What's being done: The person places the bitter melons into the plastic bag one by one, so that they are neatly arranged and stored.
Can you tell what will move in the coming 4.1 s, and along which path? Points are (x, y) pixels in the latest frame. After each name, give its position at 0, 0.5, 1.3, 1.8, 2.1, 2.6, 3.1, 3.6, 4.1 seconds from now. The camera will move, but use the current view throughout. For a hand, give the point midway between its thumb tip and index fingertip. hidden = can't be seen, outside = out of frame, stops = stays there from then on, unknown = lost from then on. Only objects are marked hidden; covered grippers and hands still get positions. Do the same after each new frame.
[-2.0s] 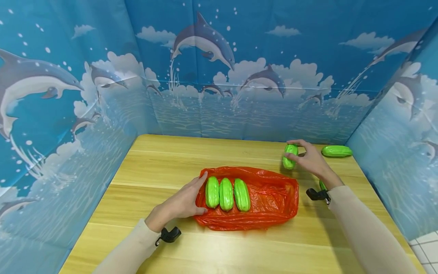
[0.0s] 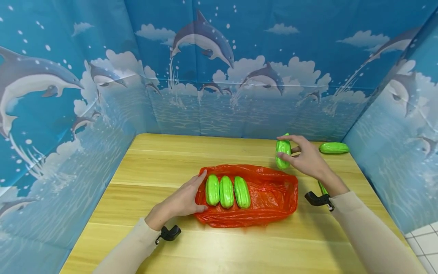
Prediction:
green bitter melon: (283, 153) (281, 157) (273, 163) (269, 169) (266, 173) (262, 181) (260, 186) (257, 190) (259, 193)
right hand: (285, 148) (282, 150) (274, 155) (269, 161) (266, 167) (261, 173) (260, 179) stops

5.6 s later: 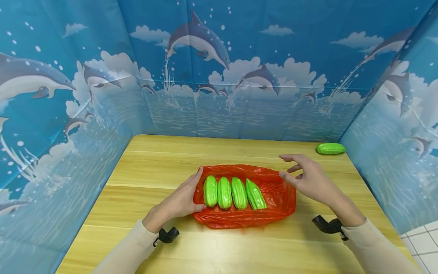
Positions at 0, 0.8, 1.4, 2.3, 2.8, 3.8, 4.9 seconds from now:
right hand: (286, 166) (308, 166) (321, 170) (330, 176) (331, 178) (330, 178) (326, 176)

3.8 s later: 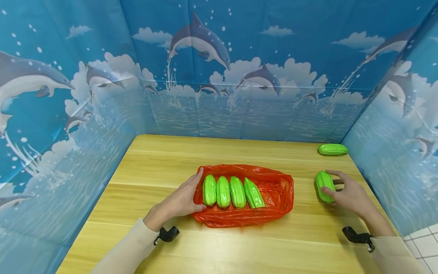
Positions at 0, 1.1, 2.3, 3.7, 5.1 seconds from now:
green bitter melon: (325, 186) (322, 184) (315, 180) (304, 176) (264, 180)
right hand: (331, 179) (327, 177) (319, 174) (307, 170) (268, 174)

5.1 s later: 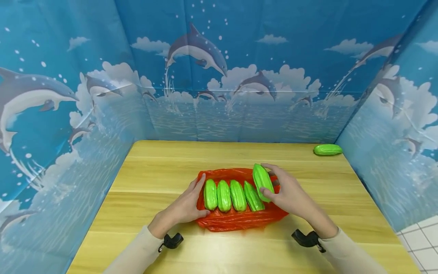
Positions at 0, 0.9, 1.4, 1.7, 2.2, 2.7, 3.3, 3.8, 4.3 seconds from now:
green bitter melon: (263, 182) (239, 192) (234, 194) stops
right hand: (267, 177) (242, 186) (239, 187) (240, 188) (255, 179) (284, 156) (316, 146) (322, 151) (328, 149)

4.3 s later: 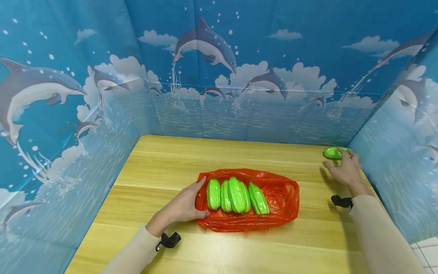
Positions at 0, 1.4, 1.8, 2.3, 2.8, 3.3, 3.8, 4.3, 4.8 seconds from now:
green bitter melon: (337, 153) (331, 161) (329, 164) (323, 167) (320, 164) (315, 164) (309, 165) (302, 167) (287, 175)
right hand: (339, 153) (335, 161) (336, 160) (332, 160) (326, 159) (320, 159) (313, 161) (305, 163) (289, 169)

